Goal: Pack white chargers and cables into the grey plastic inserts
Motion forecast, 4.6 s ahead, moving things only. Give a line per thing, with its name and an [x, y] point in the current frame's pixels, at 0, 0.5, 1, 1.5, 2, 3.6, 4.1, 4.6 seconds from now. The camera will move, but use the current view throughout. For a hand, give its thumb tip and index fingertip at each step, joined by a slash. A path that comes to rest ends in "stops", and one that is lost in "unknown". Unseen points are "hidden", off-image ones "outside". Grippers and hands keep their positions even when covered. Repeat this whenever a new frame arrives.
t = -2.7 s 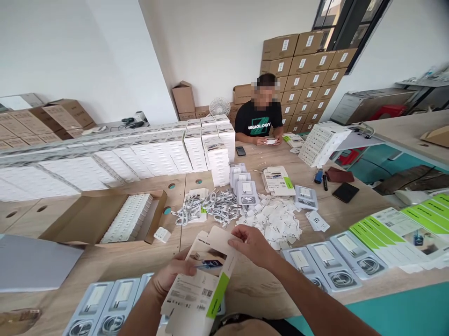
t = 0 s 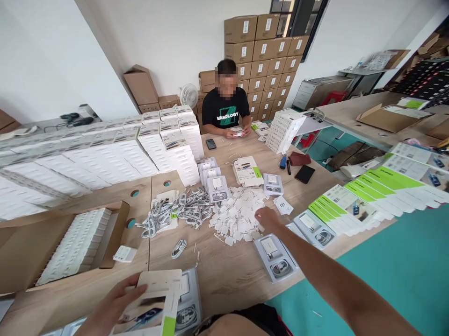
white and green charger box: [151, 306] [136, 328] outside outside outside [167, 288] [174, 302] [169, 293]
small white hang tab: hidden hidden [228, 229] [178, 269] [171, 278] [169, 247] [165, 248] [163, 250]
right hand: [253, 218]/[257, 218] [240, 234]/[237, 226] [224, 228]/[225, 230] [178, 260]/[183, 257] [172, 282]/[170, 294] [181, 247]/[184, 247] [187, 247]/[177, 248] [189, 251]/[175, 254]

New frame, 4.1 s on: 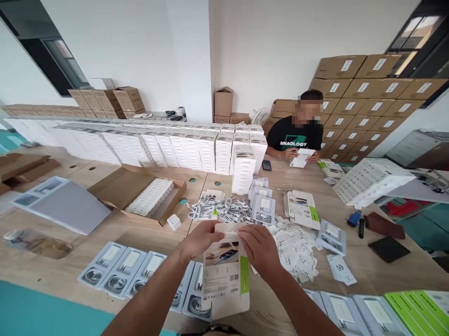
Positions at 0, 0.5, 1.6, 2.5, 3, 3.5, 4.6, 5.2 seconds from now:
white and green charger box: [226, 273] [226, 263] [225, 265] [214, 258] [226, 250] [226, 253] [220, 268] [216, 269]
left hand: [228, 237]/[229, 235] [227, 236]/[229, 233] [227, 237]/[236, 235] [207, 245]/[226, 251] [220, 231]/[222, 226] [216, 226]/[204, 208] [219, 238]/[223, 232] [220, 240]/[226, 229]
right hand: [244, 239]/[237, 234] [246, 242]/[237, 237] [242, 234]/[241, 228] [226, 247]/[232, 236] [239, 236]/[237, 251] [247, 248]/[250, 218] [249, 230]/[244, 232] [237, 243]/[235, 249]

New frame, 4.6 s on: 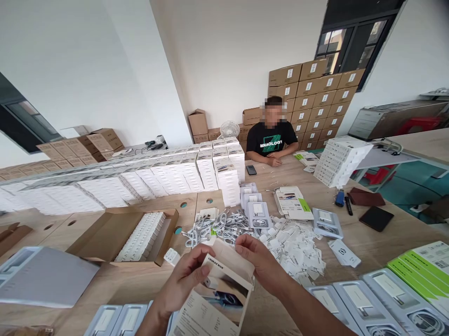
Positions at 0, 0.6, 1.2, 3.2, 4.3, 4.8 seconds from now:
grey insert with charger and cable: [328, 308] [328, 308] [328, 308] [328, 308] [328, 308] [321, 314]
left hand: [209, 265]/[213, 258] [212, 267]/[217, 252] [209, 272]/[213, 259] [195, 312]/[194, 300] [204, 315]/[203, 292] [204, 321]/[198, 300]
right hand: [238, 247]/[235, 250] [229, 264]/[230, 271] [229, 269]/[223, 263] [350, 248]/[347, 250] [352, 324]/[318, 280] [342, 328]/[312, 281]

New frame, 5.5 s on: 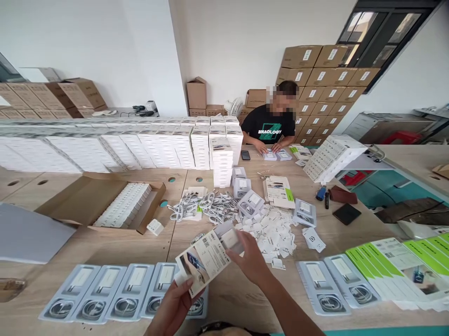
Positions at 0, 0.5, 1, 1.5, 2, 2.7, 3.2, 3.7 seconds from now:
white and green charger box: [203, 262] [209, 265] [203, 274] [209, 270] [192, 278] [191, 287] [195, 287] [195, 284]
left hand: [194, 280]/[191, 262] [191, 283]/[196, 262] [206, 261]/[209, 247] [202, 252]/[193, 231] [191, 243]/[193, 237] [198, 255]/[202, 247] [202, 251]/[203, 232] [201, 248]/[205, 237]
right hand: [232, 249]/[237, 230] [236, 243]/[235, 229] [222, 254]/[215, 246] [230, 249]/[227, 231] [221, 240]/[219, 228] [223, 234]/[211, 250] [215, 248]/[208, 247] [217, 248]/[209, 245]

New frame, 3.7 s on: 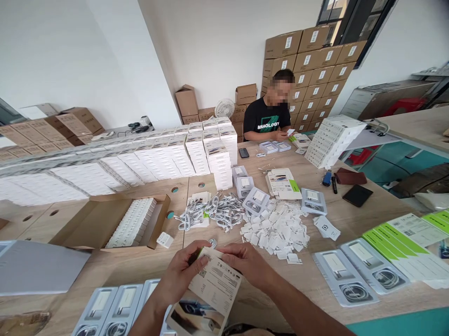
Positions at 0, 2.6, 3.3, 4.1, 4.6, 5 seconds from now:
white and green charger box: [207, 295] [418, 234] hidden hidden hidden hidden
white and green charger box: [283, 183] [283, 183] [283, 183] [292, 179] [236, 266] [219, 282]
right hand: [223, 256]/[215, 253] [439, 242]/[442, 228] unknown

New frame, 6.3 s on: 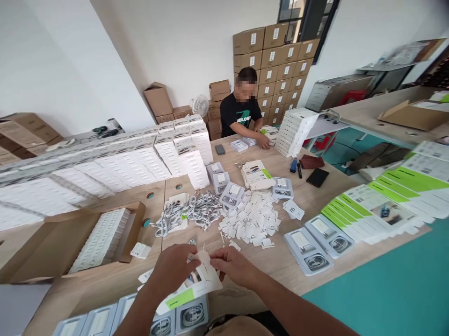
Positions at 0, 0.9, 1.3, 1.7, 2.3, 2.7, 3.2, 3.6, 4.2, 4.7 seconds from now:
white and green charger box: [188, 285] [180, 277] [160, 269] [130, 297] [162, 320] [170, 320] [166, 313] [176, 306] [189, 276] [196, 274]
small white hang tab: hidden hidden hidden [223, 248] [200, 266] [194, 255] [195, 256] [195, 245] [196, 236] [188, 227]
left hand: [196, 260]/[196, 255] [174, 262]/[173, 261] [147, 275]/[148, 264] [155, 250]/[150, 269] [194, 257]/[189, 276] [192, 257]/[190, 278] [187, 253]/[185, 270] [187, 239]/[187, 255] [190, 236]/[193, 242] [185, 234]/[192, 226]
right hand: [212, 260]/[204, 265] [242, 243]/[242, 245] [242, 239]/[239, 230] [220, 247]/[223, 249] [199, 269]/[201, 260] [195, 254]/[192, 263] [220, 247]/[217, 250] [201, 241]/[200, 239] [203, 236]/[204, 238] [204, 233]/[195, 232]

